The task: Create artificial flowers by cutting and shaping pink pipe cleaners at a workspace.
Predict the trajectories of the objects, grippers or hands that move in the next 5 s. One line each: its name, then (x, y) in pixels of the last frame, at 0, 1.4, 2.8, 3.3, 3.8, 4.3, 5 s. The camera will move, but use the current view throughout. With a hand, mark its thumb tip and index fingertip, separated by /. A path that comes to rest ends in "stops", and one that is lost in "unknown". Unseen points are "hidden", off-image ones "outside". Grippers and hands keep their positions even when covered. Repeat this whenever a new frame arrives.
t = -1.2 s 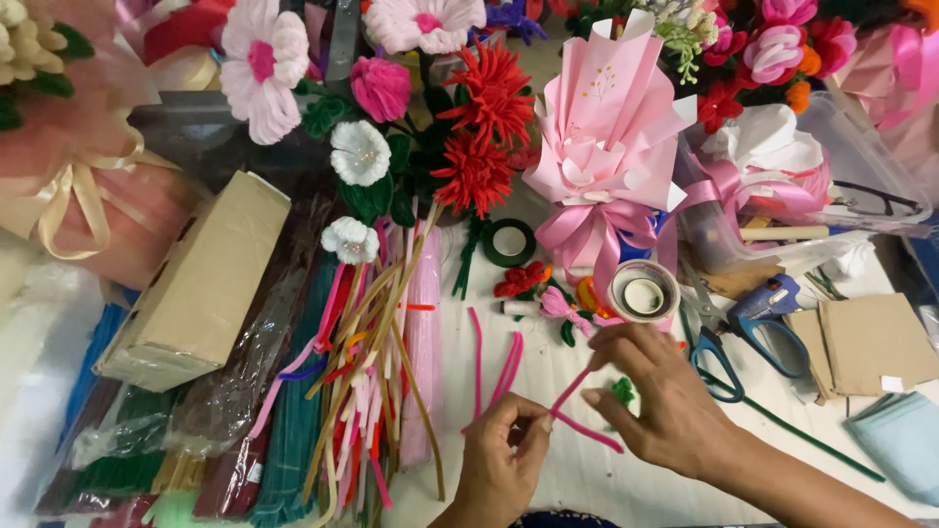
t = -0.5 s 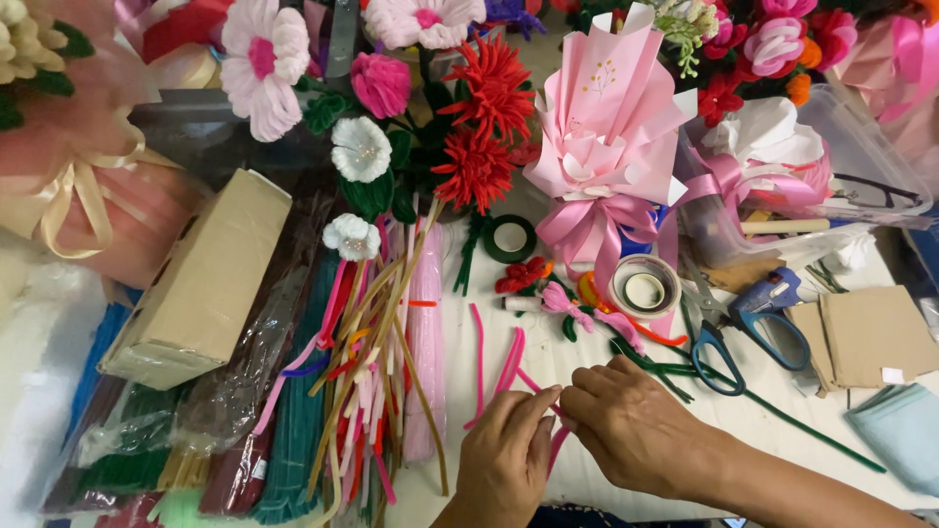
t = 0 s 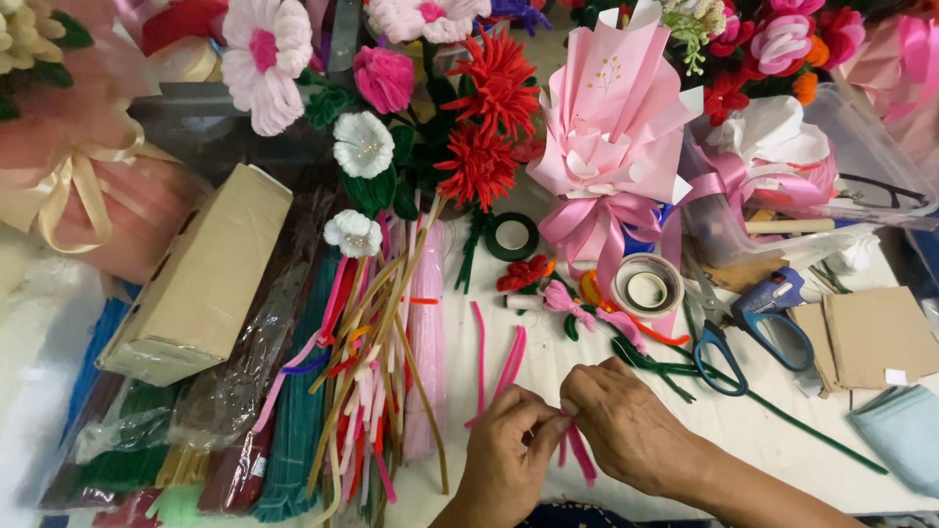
short hot pink pipe cleaner: (574, 439) (535, 399) (538, 389) (559, 418) (564, 438) (571, 460) (579, 455)
left hand: (566, 418)/(562, 429) (529, 380)/(535, 395) (554, 399)/(566, 395) (571, 421)/(576, 446) (569, 445)/(569, 467) (568, 466)/(585, 479) (571, 466)/(568, 483)
right hand: (574, 403)/(576, 416) (541, 408)/(545, 431) (548, 417)/(528, 394) (567, 407)/(578, 409) (571, 440)/(574, 449) (581, 449)/(577, 462) (582, 463)/(574, 464)

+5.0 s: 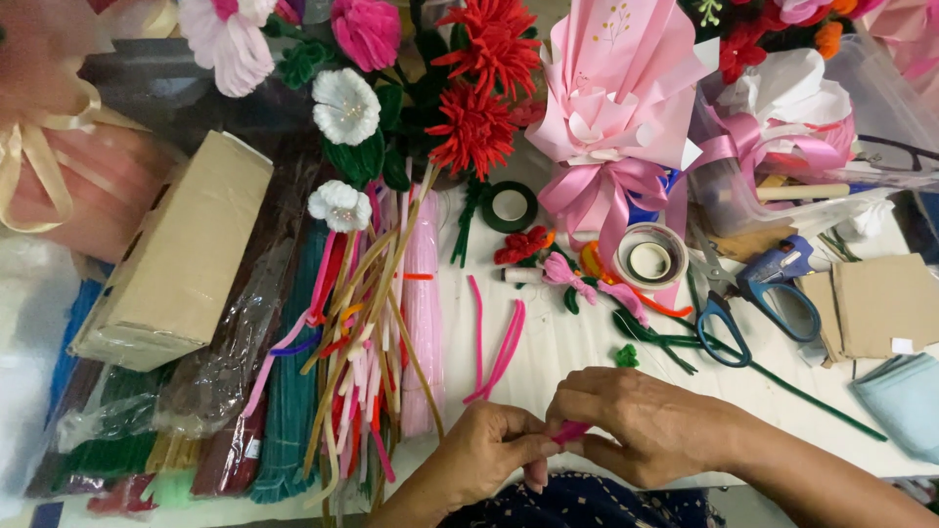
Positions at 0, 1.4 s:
short hot pink pipe cleaner: (568, 433) (548, 436)
right hand: (570, 442)/(563, 443) (556, 434)/(583, 434)

